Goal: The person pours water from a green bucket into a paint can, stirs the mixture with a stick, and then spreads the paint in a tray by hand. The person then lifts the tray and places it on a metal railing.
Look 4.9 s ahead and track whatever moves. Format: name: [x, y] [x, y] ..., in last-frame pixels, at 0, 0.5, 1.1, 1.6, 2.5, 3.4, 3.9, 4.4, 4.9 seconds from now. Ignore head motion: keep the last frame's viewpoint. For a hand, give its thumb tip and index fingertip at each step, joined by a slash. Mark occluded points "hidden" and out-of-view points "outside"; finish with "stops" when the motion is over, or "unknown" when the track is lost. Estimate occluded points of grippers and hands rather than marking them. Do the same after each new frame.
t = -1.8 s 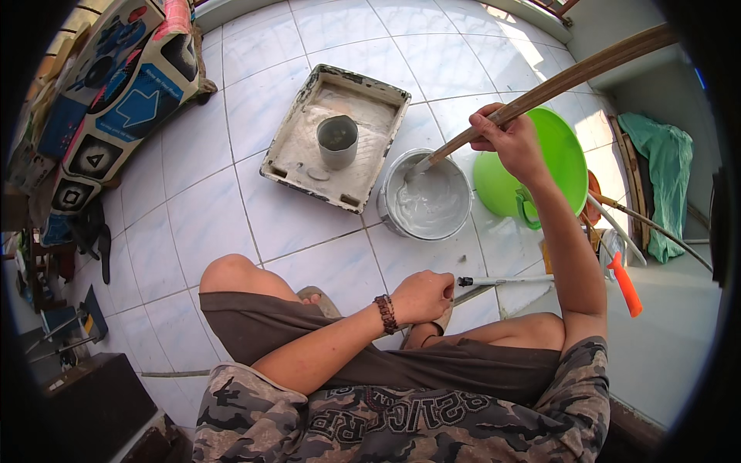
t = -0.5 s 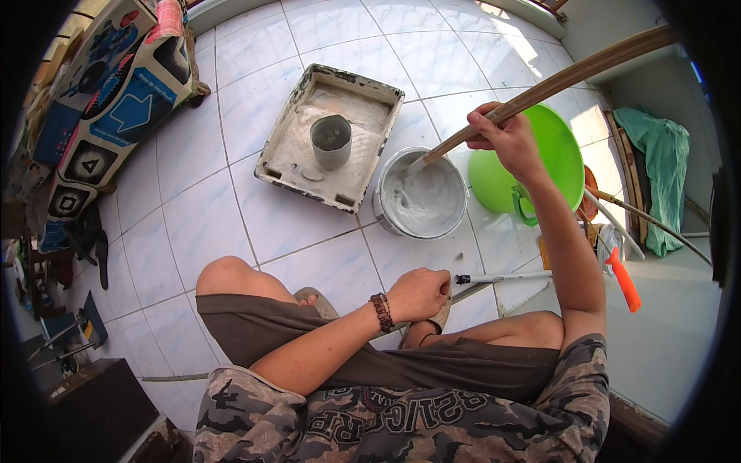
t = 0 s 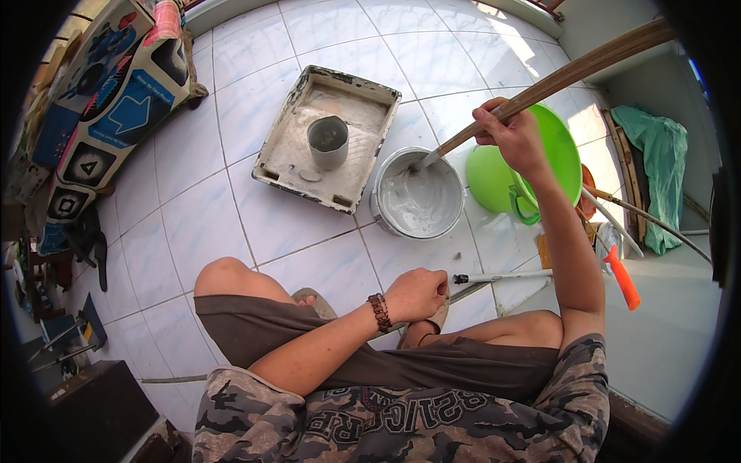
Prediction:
long wooden stirring stick: [538, 93] [537, 123] [545, 161] [522, 121] [544, 191] [559, 268] [561, 250] [567, 215] [566, 249]
open can of grey paint: [418, 194] [418, 194] [418, 194] [419, 193] [420, 203] [456, 227] [459, 228] [456, 229] [452, 239]
small grey plastic cup: [328, 141] [328, 141] [328, 141] [328, 141] [328, 141] [400, 171] [401, 183] stops
left hand: [441, 298]/[441, 289] [442, 295]/[441, 286] [398, 295]/[393, 283] [388, 266]/[376, 255] [351, 209]/[337, 198] [410, 191]/[383, 156] [393, 214]/[370, 189] [416, 251]/[411, 243] [403, 236]/[411, 225]
right hand: [474, 111]/[475, 115] [492, 139]/[490, 142] [465, 174]/[456, 168] [442, 159]/[440, 162] [453, 184]/[454, 196] [493, 230]/[490, 244] [501, 221]/[497, 218] [493, 203]/[486, 210] [489, 224]/[485, 225]

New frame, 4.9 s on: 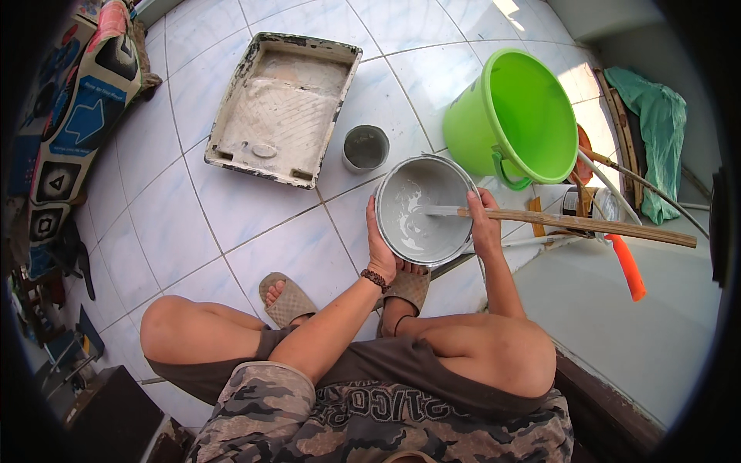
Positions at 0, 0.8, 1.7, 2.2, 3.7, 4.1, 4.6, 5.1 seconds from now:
long wooden stirring stick: [562, 221] [592, 202] [589, 158] [584, 144] [578, 116] [575, 113] stops
open can of grey paint: [426, 212] [447, 203] [437, 188] [436, 182] [432, 177] stops
left hand: [371, 209]/[382, 195] [391, 194]/[419, 187] [385, 191]/[416, 179] [386, 190]/[409, 176] [385, 190]/[413, 175] [386, 189]/[412, 177] [391, 190]/[412, 176] [393, 193]/[414, 178]
right hand: [471, 192]/[467, 192] [497, 186]/[495, 192] [490, 164]/[490, 173] [486, 155]/[489, 165] [484, 144]/[488, 157] stops

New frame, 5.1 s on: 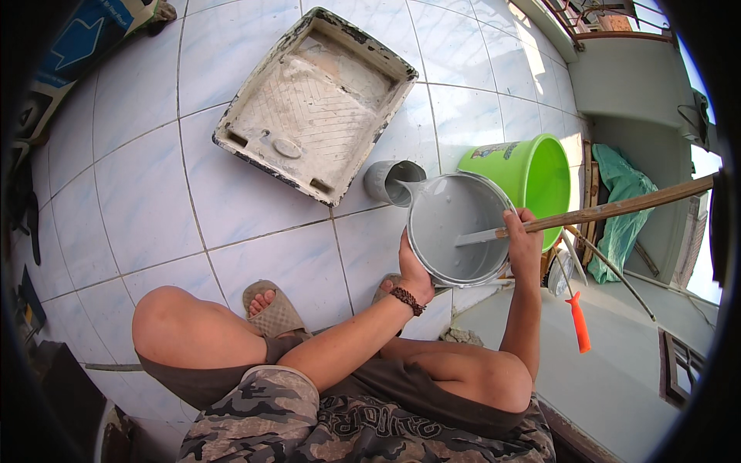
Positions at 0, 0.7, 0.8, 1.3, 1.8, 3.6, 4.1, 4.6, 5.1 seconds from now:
long wooden stirring stick: [586, 215] [587, 220] [586, 220] [582, 223] [580, 230] [564, 255] [565, 251] [555, 269] [541, 277]
open can of grey paint: [461, 229] [467, 227] [466, 228] [465, 230] [458, 234] [444, 242] [440, 236] [438, 245] [437, 251]
left hand: [411, 230]/[431, 219] [413, 227]/[428, 216] [410, 227]/[423, 217] [408, 229]/[419, 218] [405, 227]/[423, 216] [411, 228]/[404, 211] [417, 202]/[425, 191] [387, 244]/[422, 235] [384, 264]/[421, 254]
right hand: [509, 211]/[506, 220] [513, 211]/[510, 220] [513, 212]/[510, 220] [510, 213]/[507, 219] [503, 220]/[500, 225] [487, 236]/[483, 241] [482, 232]/[476, 235] [481, 242]/[474, 242] [479, 247]/[472, 248]

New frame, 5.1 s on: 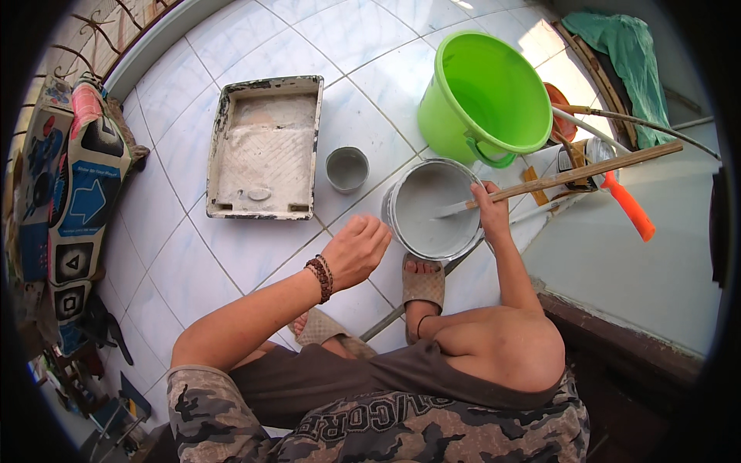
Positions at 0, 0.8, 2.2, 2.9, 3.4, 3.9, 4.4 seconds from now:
left hand: [365, 246]/[395, 221] [373, 226]/[399, 186] [402, 234]/[393, 193] [416, 221]/[394, 184] [420, 206]/[408, 167] [381, 238]/[399, 212] [382, 255]/[399, 226]

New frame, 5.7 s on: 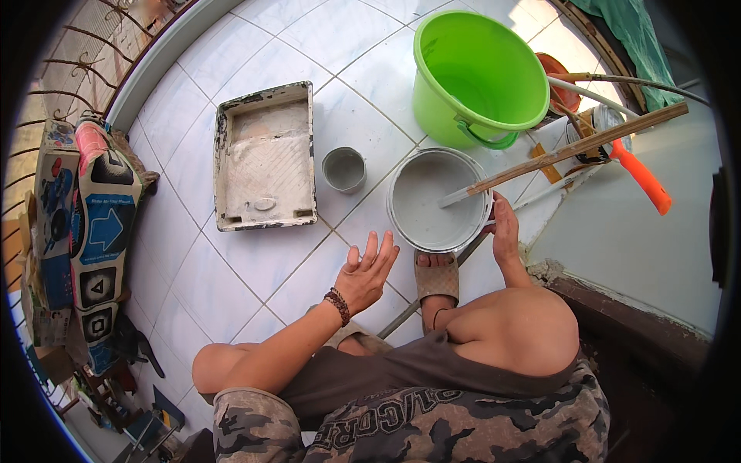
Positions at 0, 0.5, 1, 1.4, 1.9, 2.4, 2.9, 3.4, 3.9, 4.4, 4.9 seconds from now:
green plastic bucket: [479, 78] [479, 78] [481, 79] [467, 59] [380, 40] [323, 47] [308, 51] [308, 63] [355, 36] [412, 52] [394, 53]
left hand: [371, 269]/[390, 244] [264, 192]/[238, 182] [228, 191]/[250, 173] [227, 197]/[251, 185] [261, 178]/[274, 176] [282, 128]/[263, 126] [279, 128]/[273, 146] [281, 135]/[272, 151] [297, 138]/[285, 140] [273, 184]/[260, 178] [277, 149]/[259, 144]
right hand: [499, 200]/[486, 190] [510, 90]/[529, 86] [530, 94]/[532, 99] [519, 65]/[519, 67] [429, 2]/outside outside outside [310, 5]/outside outside [469, 54]/[471, 49] [423, 0]/outside

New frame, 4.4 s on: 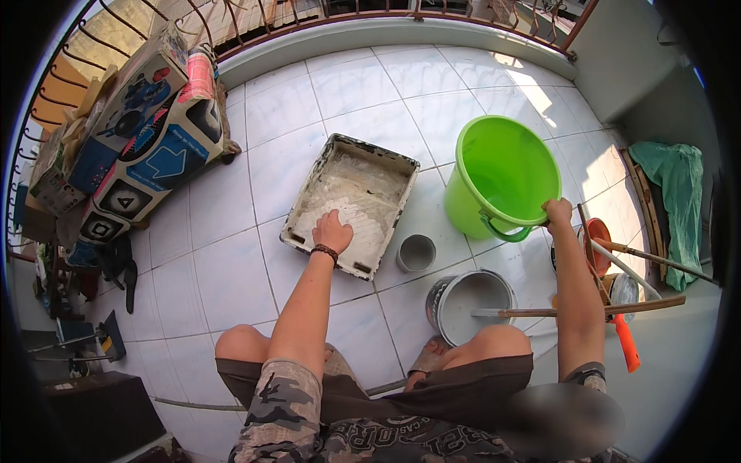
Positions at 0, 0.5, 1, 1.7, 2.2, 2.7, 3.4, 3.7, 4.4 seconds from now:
left hand: [346, 225]/[335, 212] [358, 195]/[344, 181] [382, 197]/[382, 174] [349, 212]/[350, 185] [352, 214]/[353, 182] stops
right hand: [545, 203]/[548, 198] [545, 163]/[564, 154] [365, 253]/[388, 223] [361, 170]/[383, 174] [384, 183]/[400, 176] [390, 186]/[404, 186] [385, 177]/[403, 178] [386, 181]/[407, 176] [384, 191]/[405, 189]

